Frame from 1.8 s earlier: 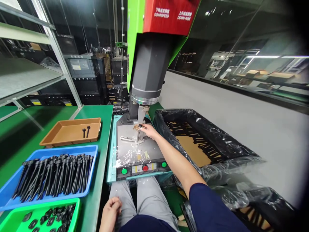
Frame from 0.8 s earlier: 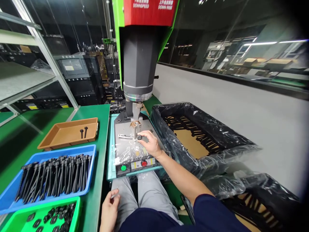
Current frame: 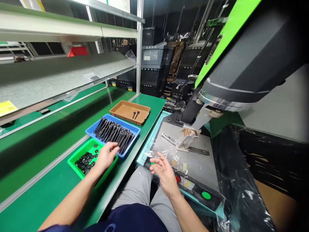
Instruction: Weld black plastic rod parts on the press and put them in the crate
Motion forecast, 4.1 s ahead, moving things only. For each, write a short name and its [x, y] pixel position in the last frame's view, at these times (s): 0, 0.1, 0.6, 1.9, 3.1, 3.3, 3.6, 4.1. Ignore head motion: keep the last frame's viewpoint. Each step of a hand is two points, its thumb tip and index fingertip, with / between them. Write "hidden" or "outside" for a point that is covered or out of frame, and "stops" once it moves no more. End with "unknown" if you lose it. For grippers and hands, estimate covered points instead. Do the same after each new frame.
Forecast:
black plastic rod: [119, 142] [112, 133] hidden hidden hidden hidden hidden hidden
clear plastic film sheet: [167, 164] [167, 164] [167, 164] [169, 161] [175, 151] [177, 150] [178, 153] [177, 154]
left hand: [119, 147]/[118, 146] [112, 138]/[111, 137] [113, 139]/[112, 137] [143, 162]/[140, 164] [167, 116]/[163, 114] [171, 119]/[166, 117] [173, 122]/[167, 119] [166, 123]/[163, 120]
right hand: [154, 165]/[157, 153] [155, 166]/[158, 155] [161, 174]/[160, 167] [192, 157]/[191, 150] [197, 185]/[196, 184] [196, 181]/[195, 180] [202, 178]/[202, 178] [205, 180]/[207, 176]

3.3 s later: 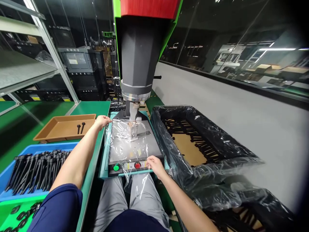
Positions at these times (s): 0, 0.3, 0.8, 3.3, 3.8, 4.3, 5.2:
black plastic rod: hidden hidden hidden [187, 181] [145, 183] [137, 186] [122, 184]
left hand: [115, 121]/[110, 121] [118, 123]/[113, 122] [114, 126]/[110, 124] [110, 187]/[114, 182] [54, 212]/[55, 205] [37, 216]/[40, 215] [115, 180]/[116, 176]
right hand: [148, 161]/[147, 160] [151, 155]/[151, 155] [152, 156]/[153, 152] [176, 185]/[182, 180] [143, 186]/[142, 181] [136, 189]/[133, 187] [120, 185]/[118, 184]

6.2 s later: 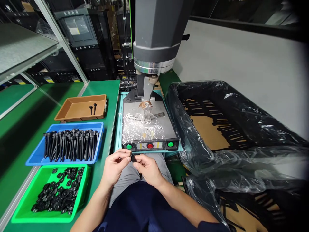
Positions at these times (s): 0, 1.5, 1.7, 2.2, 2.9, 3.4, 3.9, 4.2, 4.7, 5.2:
black plastic rod: [136, 162] [146, 162] [159, 123] [155, 103] [146, 105] [146, 106] [146, 109] stops
small black plastic cap: [132, 157] [139, 151] [157, 122] [156, 98] [147, 102] stops
left hand: [130, 158]/[130, 157] [137, 155]/[138, 148] [133, 155]/[133, 148] [128, 157]/[128, 154] [128, 160]/[130, 157] [129, 160]/[130, 157] [127, 156]/[128, 154] [127, 155]/[127, 153] [126, 130]/[125, 127] [129, 105]/[126, 101]
right hand: [134, 164]/[133, 161] [141, 148]/[137, 147] [157, 124]/[157, 119] [154, 102]/[154, 97] [144, 104]/[145, 102] [146, 102]/[145, 102] [147, 121]/[150, 108] [152, 112]/[150, 112] [150, 99]/[151, 101] [150, 94]/[153, 97]

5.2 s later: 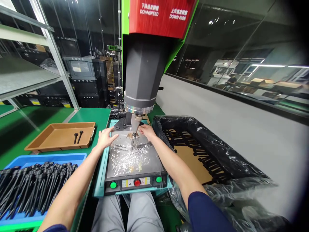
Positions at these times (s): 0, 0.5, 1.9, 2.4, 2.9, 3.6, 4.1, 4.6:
clear plastic film sheet: [130, 156] [128, 145] [135, 152] [136, 152] [134, 158] stops
left hand: [117, 135]/[115, 131] [115, 126]/[112, 129] [132, 139]/[133, 135] [135, 144]/[138, 136] [124, 148]/[124, 142] [111, 182]/[104, 179] stops
right hand: [138, 126]/[140, 129] [141, 123]/[142, 126] [141, 128]/[141, 130] [150, 126]/[150, 129] [160, 151]/[159, 149] [160, 179]/[161, 178] [160, 180]/[161, 179] [160, 179]/[157, 181]

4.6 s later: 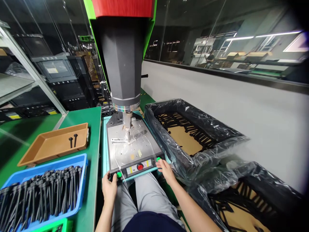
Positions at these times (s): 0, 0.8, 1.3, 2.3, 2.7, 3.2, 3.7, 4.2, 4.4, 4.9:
clear plastic film sheet: [133, 148] [134, 152] [137, 154] [137, 165] [139, 169] [139, 169] [139, 176] stops
left hand: [115, 173]/[110, 171] [122, 178]/[120, 175] [121, 186]/[121, 186] [120, 201]/[119, 200] [123, 205]/[123, 205] [124, 204]/[125, 207] [124, 209]/[124, 209] [124, 170]/[123, 160] [121, 170]/[119, 161] [119, 170]/[115, 161]
right hand: [160, 159]/[157, 162] [158, 166]/[157, 167] [163, 171]/[159, 171] [161, 179]/[161, 176] [168, 185]/[169, 184] [171, 187]/[171, 185] [158, 165]/[154, 160] [152, 149]/[148, 145] [153, 149]/[149, 145] [140, 133]/[138, 129]

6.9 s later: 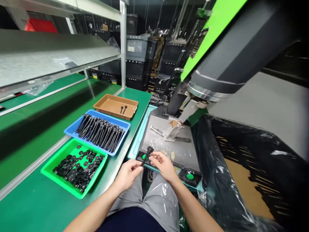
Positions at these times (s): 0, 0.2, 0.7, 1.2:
black plastic rod: [146, 157] [119, 146] [116, 135] [118, 138]
small black plastic cap: [150, 150] [123, 139] [120, 129] [122, 132]
left hand: [142, 167]/[144, 167] [117, 157]/[118, 156] [114, 144]/[113, 144] [115, 147]/[113, 148]
right hand: [151, 158]/[151, 156] [153, 160]/[151, 159] [162, 165]/[159, 165] [163, 169]/[160, 168]

